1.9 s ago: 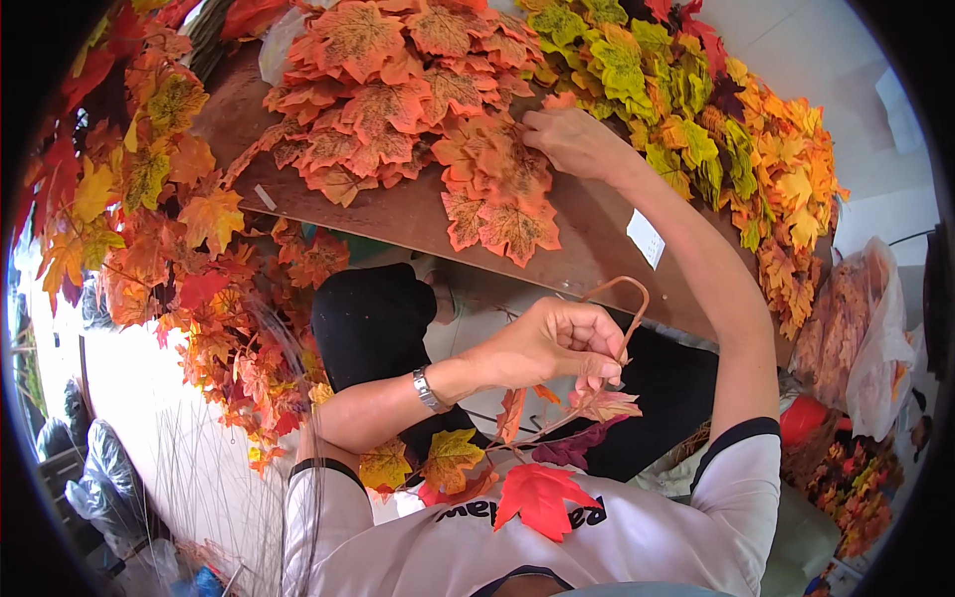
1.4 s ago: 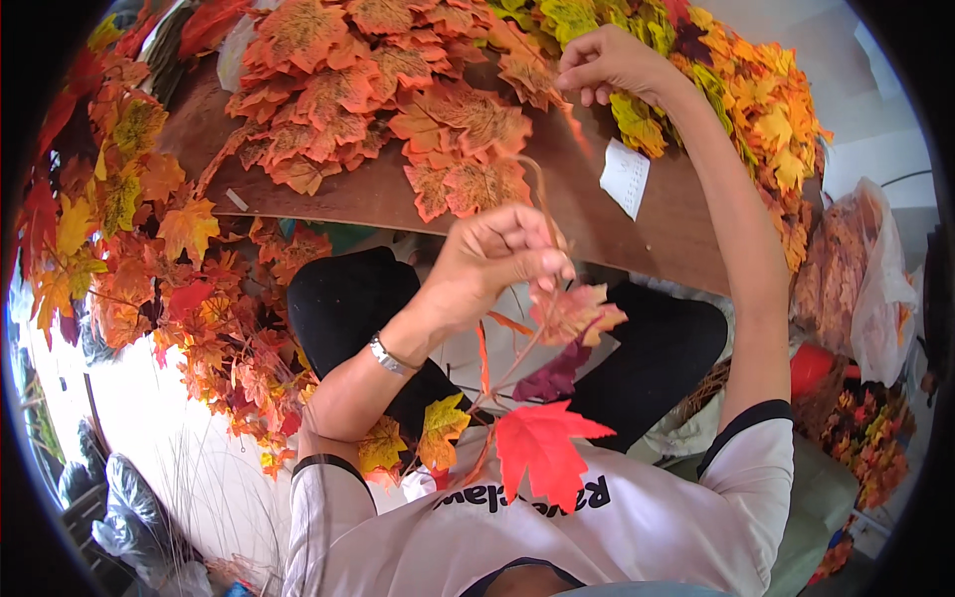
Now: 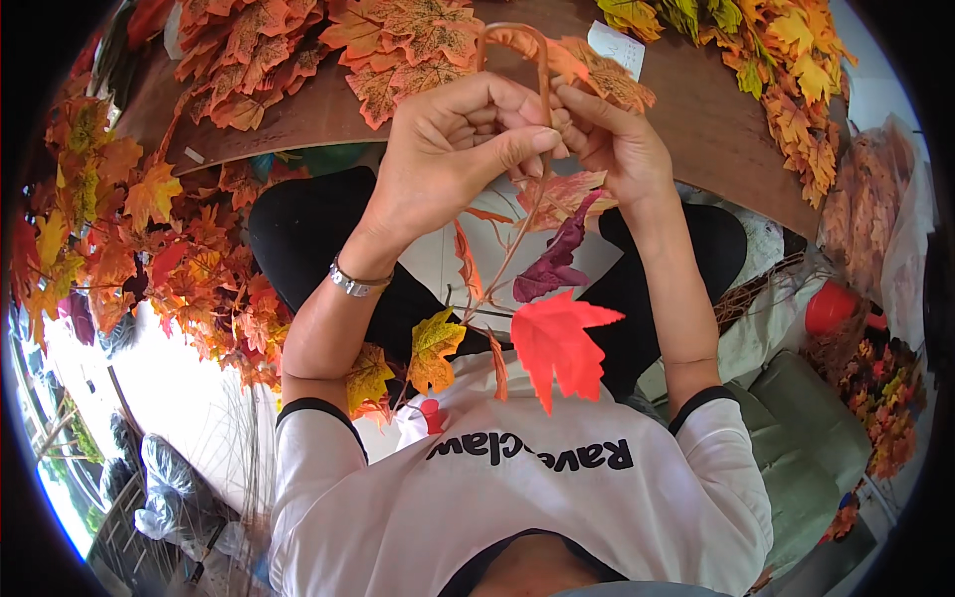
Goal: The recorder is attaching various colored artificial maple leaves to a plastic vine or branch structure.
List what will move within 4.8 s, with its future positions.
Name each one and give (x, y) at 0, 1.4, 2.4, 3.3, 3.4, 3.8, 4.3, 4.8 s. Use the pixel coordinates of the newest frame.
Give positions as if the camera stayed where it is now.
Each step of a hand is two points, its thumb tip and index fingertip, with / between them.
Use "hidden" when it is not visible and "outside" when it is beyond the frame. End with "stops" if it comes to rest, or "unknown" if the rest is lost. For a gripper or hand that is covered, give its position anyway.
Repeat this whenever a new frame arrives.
brown plastic vine with mixed maple leaves: (522, 231) (532, 207) (508, 245) (507, 232) (511, 231) (532, 259) (544, 208) (565, 241)
dark-speckled orange leaf pair: (585, 67) (561, 83) (546, 111) (526, 105) (526, 121) (535, 150) (542, 144) (552, 191)
left hand: (543, 129)/(540, 120) (534, 121)/(523, 118) (516, 152)/(517, 110) (494, 103)/(505, 79) (509, 113)/(519, 89) (531, 133)/(543, 98) (537, 104)/(561, 94) (547, 158)/(544, 142)
right hand: (581, 90)/(560, 82) (580, 117)/(558, 125) (566, 151)/(560, 134) (578, 154)/(573, 103) (620, 129)/(644, 76) (592, 204)/(615, 130) (618, 298)/(620, 269) (622, 150)/(612, 134)

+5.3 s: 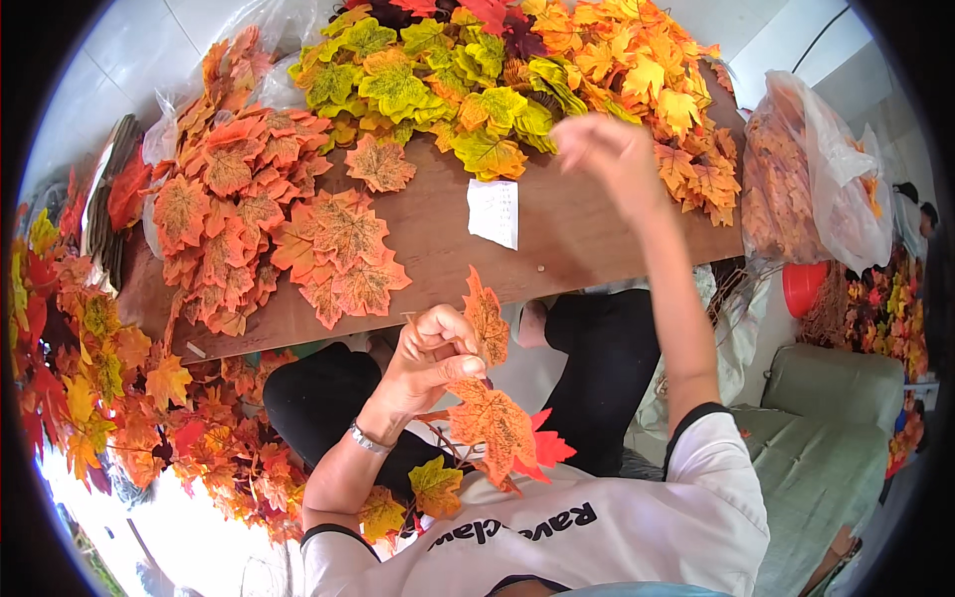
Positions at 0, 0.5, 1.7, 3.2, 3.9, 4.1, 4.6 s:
brown plastic vine with mixed maple leaves: (463, 403) (468, 406) (457, 374) (479, 366) (482, 375) (477, 376) (464, 382)
dark-speckled orange leaf pair: (486, 381) (505, 387) (478, 326) (499, 337) (502, 346) (497, 345) (484, 332)
pale peach-orange leaf pair: hidden (650, 80) (492, 227) (647, 193) stops
yellow leaf pair with orange tips: hidden hidden hidden (656, 79) (681, 95) (680, 98) (527, 233)
left hand: (479, 365)/(468, 346) (483, 369)/(476, 357) (458, 328)/(447, 321) (478, 336)/(465, 327) (478, 340)/(467, 331) (473, 337)/(463, 328) (463, 331)/(451, 319)
right hand: (569, 145)/(559, 140) (638, 61)/(642, 60) (499, 265)/(486, 269) (667, 84)/(666, 89) (696, 81)/(689, 83) (681, 88)/(672, 85) (531, 240)/(512, 236)

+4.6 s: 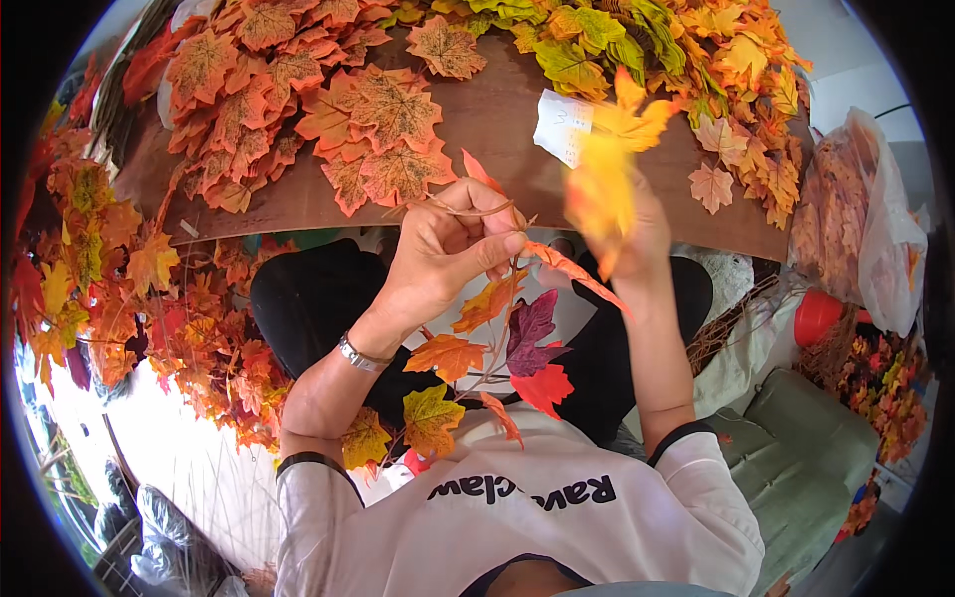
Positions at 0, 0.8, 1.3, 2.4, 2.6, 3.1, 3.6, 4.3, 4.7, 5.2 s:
brown plastic vine with mixed maple leaves: (507, 306) (476, 320) (479, 316) (476, 302) (470, 297) (464, 306) (464, 311) (463, 312) (456, 319) (461, 323)
dark-speckled orange leaf pair: (545, 251) (565, 298) (562, 292) (527, 258) (501, 271) (499, 283) (492, 308) (484, 315) (480, 316) (487, 327)
pale peach-orange leaf pair: (716, 164) (716, 164) (716, 164) (716, 164) (716, 164) (709, 163) (707, 168) (563, 174) outside hidden
yellow leaf pair with orange tips: (615, 154) (515, 186) (501, 181) (507, 150) (497, 173) (529, 213) (539, 266) (529, 273) (545, 261) (553, 282)
left hand: (520, 244)/(508, 226) (503, 248)/(495, 223) (510, 258)/(505, 207) (410, 182)/(439, 152) (406, 174)/(432, 142) (477, 211)/(464, 202) (504, 231)/(500, 220) (507, 242)/(505, 233) (515, 244)/(508, 236) (530, 253)/(524, 247)
right hand: (619, 161)/(597, 152) (541, 206)/(527, 214) (535, 209)/(511, 204) (517, 214)/(512, 213) (502, 235)/(494, 225) (726, 156)/(732, 158) (723, 169)/(720, 161) (566, 198)/(560, 182) outside unknown

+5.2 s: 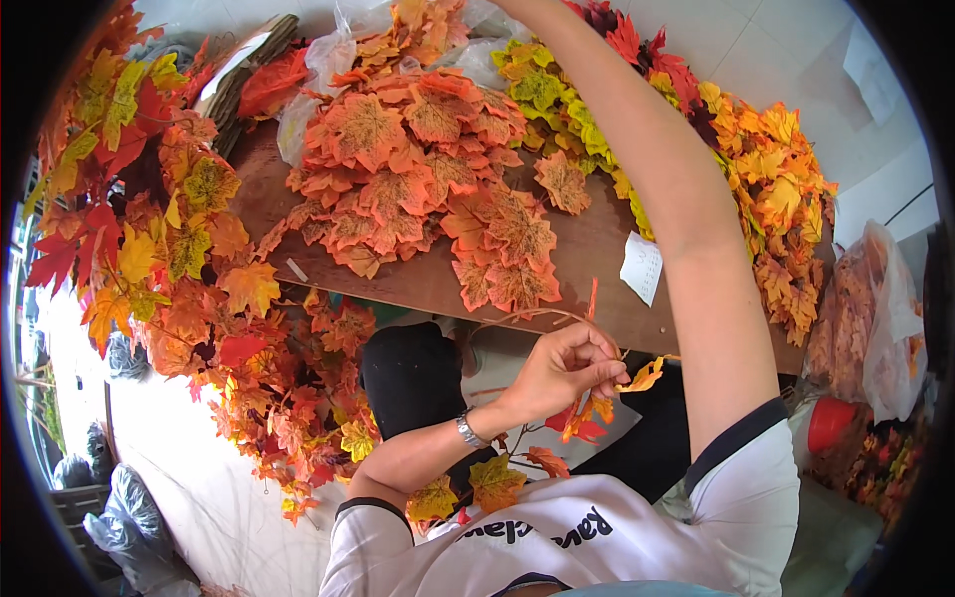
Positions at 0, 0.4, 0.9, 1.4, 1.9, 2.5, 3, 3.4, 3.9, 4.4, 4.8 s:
brown plastic vine with mixed maple leaves: (555, 410) (567, 418) (590, 409) (588, 406) (584, 405) (578, 395) (573, 395) (579, 390) (578, 383) (595, 399) (620, 417)
dark-speckled orange leaf pair: (575, 415) (583, 421) (590, 412) (588, 412) (582, 417) (558, 411) (549, 412) (549, 414) (550, 411) (566, 430) (603, 439)
yellow leaf pair with orange tips: (627, 385) (629, 404) (631, 397) (632, 398) (628, 399) (595, 400) (588, 407) (588, 407) (586, 404) (607, 440) (627, 454)
orange leaf pair with reddish veins: hidden hidden hidden (781, 261) (792, 247) (612, 296) (617, 286) (615, 300) (634, 327) (645, 356) (675, 398)
left hand: (612, 364)/(608, 359) (608, 381)/(606, 371) (612, 374)/(611, 368) (613, 379)/(611, 369) (612, 377)/(610, 369) (608, 353)/(603, 347) (604, 356)/(599, 347) (604, 356)/(597, 347) (603, 358)/(601, 342) (597, 353)/(613, 338) (616, 395)/(630, 386)
right hand: outside (674, 202)/(667, 205) (783, 245)/(786, 257) (792, 244)/(790, 246) (806, 251)/(800, 248) (632, 332)/(613, 332) (626, 332)/(610, 332) (625, 341)/(611, 341) (626, 347)/(613, 328) (647, 388)/(628, 381) (671, 420)/(660, 397)

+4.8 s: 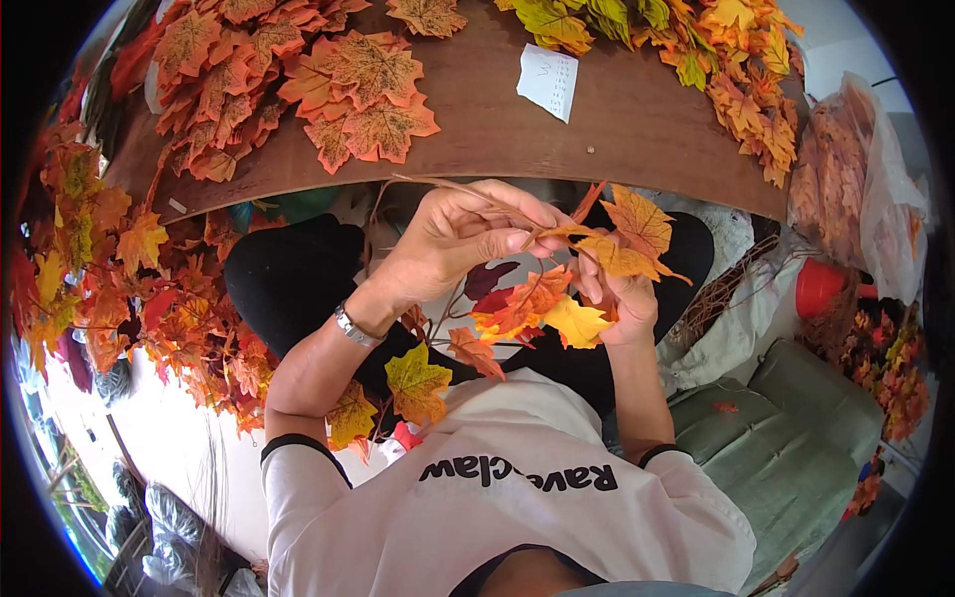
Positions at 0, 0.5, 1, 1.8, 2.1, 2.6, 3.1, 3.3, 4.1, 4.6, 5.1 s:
brown plastic vine with mixed maple leaves: (545, 269) (524, 268) (509, 278) (504, 266) (490, 272) (508, 262) (481, 277) (492, 297) (332, 455) (363, 414) (488, 339)
dark-speckled orange leaf pair: (525, 301) (487, 323) (464, 330) (458, 309) (448, 322) (454, 309) (439, 345) (454, 352) (395, 492) (305, 457) (376, 402)
yellow leaf pair with orange tips: (564, 321) (531, 348) (519, 354) (505, 338) (505, 348) (520, 332) (507, 361) (514, 336) (449, 462) (336, 504) (437, 396)
orange leaf pair with reddish veins: (627, 239) (592, 217) (544, 204) (540, 198) (517, 177) (525, 165) (497, 225) (551, 262) (356, 457) (397, 437) (530, 319)
left hand: (524, 233)/(547, 220) (487, 185)/(521, 175) (478, 174)/(498, 176) (458, 158)/(465, 165) (442, 146)/(455, 142) (428, 141)/(436, 124) (468, 186)/(461, 175) (500, 276)/(493, 258) (304, 468)/(292, 465) (373, 392)/(369, 381) (511, 289)/(520, 278)
right hand: (624, 270)/(606, 240) (595, 254)/(578, 264) (550, 243)/(531, 251) (522, 228)/(498, 233) (515, 223)/(492, 233) (540, 200)/(486, 213) (500, 255)/(481, 277) (559, 267)/(533, 246) (406, 298)/(393, 259) (370, 438)/(351, 443) outside

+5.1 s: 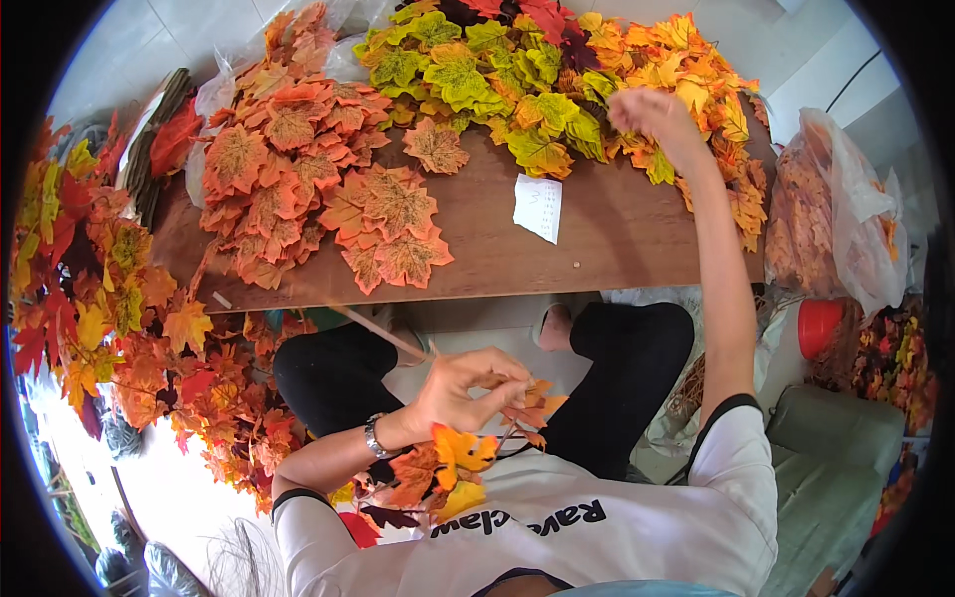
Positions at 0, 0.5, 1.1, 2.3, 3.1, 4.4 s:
brown plastic vine with mixed maple leaves: (500, 425) (487, 388) (486, 400) (475, 358) (478, 357) (452, 383)
dark-speckled orange leaf pair: (412, 475) (401, 437) (397, 443) (389, 462) (393, 458) (427, 461)
yellow leaf pair with orange tips: (461, 470) (446, 444) (450, 451) (438, 451) (442, 453) (470, 447)
orange leaf pair with reddish veins: (533, 409) (511, 376) (503, 384) (483, 367) (485, 369) (443, 397)
red and dark purple leaf pair: (558, 30) (590, 27) (599, 200) (497, 242) (504, 242) (467, 296)
left hand: (516, 387)/(522, 378) (496, 353)/(505, 348) (488, 358)/(494, 343) (475, 320)/(460, 297) (476, 321)/(464, 301) (435, 353)/(437, 342)
right hand: (628, 97)/(613, 105) (606, 28)/(625, 46) (647, 231)/(653, 226) (501, 293)/(486, 302) (496, 306)/(484, 313) (467, 356)/(446, 351)

